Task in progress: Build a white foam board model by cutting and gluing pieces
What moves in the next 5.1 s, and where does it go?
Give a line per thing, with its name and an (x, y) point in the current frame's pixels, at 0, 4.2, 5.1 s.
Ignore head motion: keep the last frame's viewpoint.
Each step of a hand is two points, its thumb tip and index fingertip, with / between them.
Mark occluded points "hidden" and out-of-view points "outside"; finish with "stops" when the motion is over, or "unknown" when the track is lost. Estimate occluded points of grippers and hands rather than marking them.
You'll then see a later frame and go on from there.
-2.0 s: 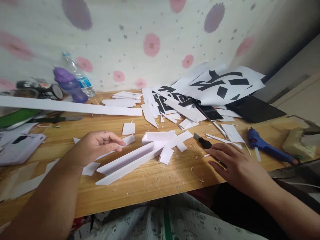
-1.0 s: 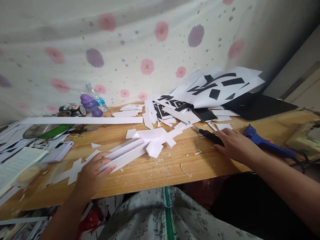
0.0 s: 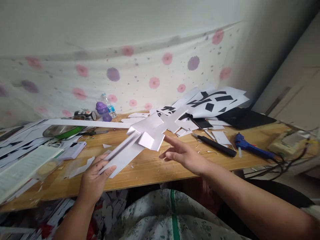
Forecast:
white foam board model with raised walls: (142, 136) (166, 149) (166, 149)
long white foam board strip: (87, 123) (87, 123) (95, 124)
left hand: (112, 164)/(113, 166) (164, 164)/(173, 168) (123, 127)/(122, 121)
right hand: (164, 154)/(159, 138) (209, 155)/(203, 152) (210, 154)/(204, 153)

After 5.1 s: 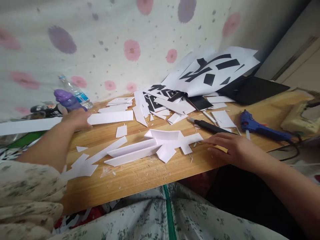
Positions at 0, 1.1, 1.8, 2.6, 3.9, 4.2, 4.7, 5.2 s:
black utility knife: (212, 128) (212, 128) (212, 128) (212, 128) (212, 128) (212, 128) (208, 126) (227, 145)
long white foam board strip: (62, 122) (146, 178) (147, 187) (154, 186) (152, 180) stops
left hand: (96, 121)/(94, 114) (116, 197)/(120, 177) (123, 206)/(131, 177) (139, 189)/(148, 161) stops
right hand: (211, 146)/(203, 143) (179, 143)/(181, 142) (178, 146)/(176, 149) (179, 148)/(178, 152) (222, 119)/(215, 120) (243, 126)/(238, 123) (211, 132)/(204, 121) (243, 153)/(232, 138)

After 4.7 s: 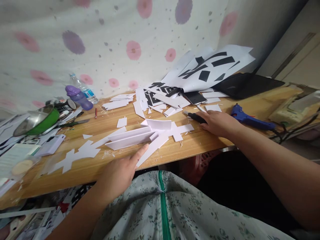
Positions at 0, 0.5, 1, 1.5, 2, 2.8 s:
black utility knife: (202, 120) (211, 132) (214, 139) (182, 140) (180, 142) (229, 105)
right hand: (201, 123)/(197, 113) (213, 129)/(206, 118) (189, 146)/(197, 144) (166, 146)/(171, 147) (163, 147)/(168, 148) (185, 108)/(187, 105)

